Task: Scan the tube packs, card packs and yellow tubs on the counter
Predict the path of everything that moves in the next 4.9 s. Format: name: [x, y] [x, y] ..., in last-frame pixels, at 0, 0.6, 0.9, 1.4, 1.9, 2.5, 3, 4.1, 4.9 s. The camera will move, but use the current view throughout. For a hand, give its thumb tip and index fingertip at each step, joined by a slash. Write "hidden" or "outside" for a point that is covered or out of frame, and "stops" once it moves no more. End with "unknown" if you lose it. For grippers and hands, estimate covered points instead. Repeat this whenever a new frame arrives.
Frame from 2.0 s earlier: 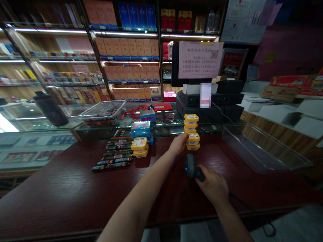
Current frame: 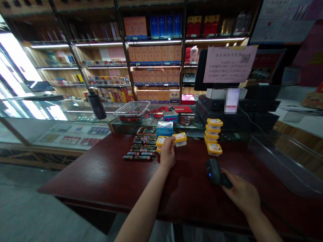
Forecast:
handheld barcode scanner: [216, 173] [216, 174] [216, 174] [216, 173] [217, 172] [216, 172] [217, 172] [206, 170] [207, 171]
small yellow tub: [180, 139] [164, 136] stops
small yellow tub: [215, 149] [215, 149] [215, 149] [215, 149] [215, 149] [217, 150] [206, 150] [181, 153] [178, 154]
left hand: [173, 144]/[176, 140] [157, 141]/[160, 136] [157, 142]/[161, 138] [165, 144]/[168, 139] [206, 153]/[208, 149] [207, 154]/[211, 150] [202, 154]/[203, 152] [180, 153]/[177, 151] [181, 158]/[176, 153]
right hand: [225, 182]/[221, 170] [224, 182]/[223, 171] [224, 182]/[223, 171] [224, 180]/[222, 171] [224, 180]/[222, 170] [224, 179]/[222, 170] [224, 180]/[222, 170] [206, 180]/[206, 173] [211, 181]/[211, 173]

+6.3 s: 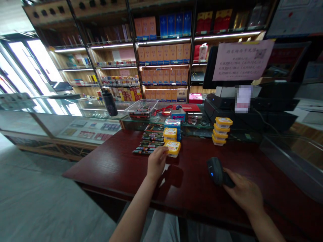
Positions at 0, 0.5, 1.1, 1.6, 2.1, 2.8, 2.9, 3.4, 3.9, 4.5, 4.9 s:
small yellow tub: [172, 149] [171, 125] stops
small yellow tub: [224, 122] [224, 122] [224, 122] [224, 122] [225, 119] [196, 147] [194, 147] [194, 146] [194, 147] [195, 143] [173, 155]
left hand: [166, 153]/[169, 151] [166, 130]/[169, 129] [185, 139]/[188, 135] [217, 130]/[220, 124] [218, 121]/[222, 121] [191, 148]/[191, 146] [190, 148]/[190, 147] [190, 149]/[189, 147] [190, 149]/[189, 147] [190, 146]/[191, 144] [167, 158]/[169, 156]
right hand: [226, 179]/[224, 169] [226, 180]/[223, 169] [225, 178]/[223, 168] [226, 176]/[224, 167] [227, 175]/[224, 166] [225, 176]/[223, 167] [222, 176]/[220, 167] [214, 178]/[215, 172] [222, 179]/[221, 171] [232, 180]/[228, 170] [231, 180]/[229, 171]

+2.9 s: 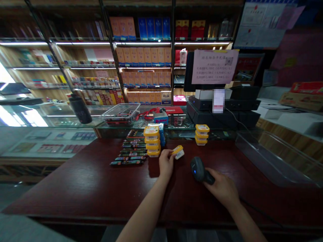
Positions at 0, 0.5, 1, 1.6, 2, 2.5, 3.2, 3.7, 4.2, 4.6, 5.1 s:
handheld barcode scanner: [200, 171] [199, 172] [200, 174] [205, 175] [206, 176] [207, 175] [205, 173] [204, 173] [204, 173] [203, 173] [206, 174]
small yellow tub: [178, 152] [178, 152] [178, 152] [178, 149] [156, 165] [154, 162] stops
small yellow tub: [202, 128] [202, 128] [202, 128] [202, 128] [202, 128] [202, 128] [202, 128] [203, 127] [191, 140] [179, 155] [180, 157]
left hand: [174, 154]/[174, 153] [174, 155]/[173, 153] [174, 155]/[174, 153] [173, 153]/[174, 150] [150, 168]/[152, 166] [149, 170]/[151, 165] [193, 141]/[196, 135] [200, 131]/[202, 132] [186, 141]/[187, 140] [175, 156]/[176, 155] [176, 157]/[177, 157]
right hand: [206, 179]/[204, 170] [198, 184]/[199, 176] [205, 183]/[204, 175] [214, 181]/[210, 172] [214, 181]/[211, 173] [214, 183]/[211, 173] [213, 180]/[210, 171] [213, 179]/[208, 171] [213, 180]/[209, 171] [213, 182]/[208, 171] [204, 186]/[206, 183]

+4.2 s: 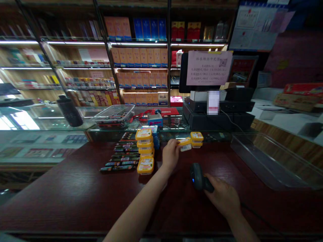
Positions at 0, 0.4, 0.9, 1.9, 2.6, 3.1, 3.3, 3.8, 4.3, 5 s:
small yellow tub: [185, 144] [173, 159] [173, 161] [176, 157] [145, 162] stops
small yellow tub: [197, 136] [197, 136] [197, 136] [197, 136] [197, 136] [197, 136] [197, 136] [197, 136] [197, 135] [178, 152]
left hand: [179, 145]/[180, 144] [169, 160]/[169, 160] [170, 161]/[170, 161] [170, 161]/[173, 158] [138, 170]/[142, 167] [142, 171]/[143, 164] [155, 164]/[159, 158] [191, 145]/[192, 141] [193, 139]/[196, 138] [173, 156]/[171, 153]
right hand: [208, 185]/[204, 176] [207, 187]/[203, 176] [197, 194]/[200, 189] [208, 184]/[207, 175] [207, 186]/[206, 177] [207, 186]/[207, 177] [208, 186]/[207, 177] [207, 184]/[205, 175] stops

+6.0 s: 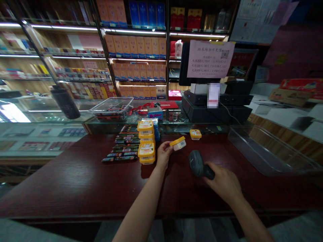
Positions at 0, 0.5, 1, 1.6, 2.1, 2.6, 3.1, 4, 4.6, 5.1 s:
handheld barcode scanner: [199, 165] [195, 169] [196, 169] [197, 169] [196, 167] [197, 164] [197, 164] [203, 162] [206, 162] [199, 166]
small yellow tub: [178, 143] [181, 141] [146, 139] [145, 145] stops
small yellow tub: [196, 134] [196, 134] [196, 134] [196, 134] [196, 134] [196, 134] [194, 134] [178, 145] [178, 145] [181, 144]
left hand: [174, 147]/[171, 143] [177, 144]/[174, 140] [139, 147]/[141, 142] [136, 154]/[138, 149] [160, 155]/[166, 149] [190, 143]/[193, 138] [191, 137]/[193, 136] [173, 148]/[169, 146] [173, 148]/[169, 146] [176, 145]/[174, 143]

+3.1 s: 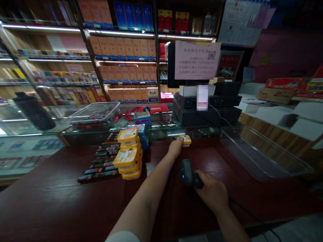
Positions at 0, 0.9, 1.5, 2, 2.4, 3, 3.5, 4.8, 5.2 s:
handheld barcode scanner: [189, 175] [194, 175] [197, 176] [191, 178] [191, 179] [192, 179] [193, 179] [192, 179] [193, 175]
small yellow tub: [186, 141] [166, 157] [166, 156] [168, 156] [130, 148] [119, 158] [124, 154] [153, 155] [166, 158]
left hand: [182, 144]/[184, 142] [161, 160]/[157, 157] [160, 159]/[158, 157] [164, 157]/[162, 154] [124, 155]/[124, 147] [113, 166]/[113, 158] [140, 174]/[117, 162] [142, 161]/[145, 153] [160, 159]/[159, 155]
right hand: [197, 182]/[194, 173] [192, 190]/[194, 182] [194, 191]/[196, 184] [199, 186]/[195, 175] [199, 187]/[197, 177] [200, 187]/[198, 177] [200, 187]/[199, 177] [199, 187]/[197, 177] [195, 185]/[196, 175]

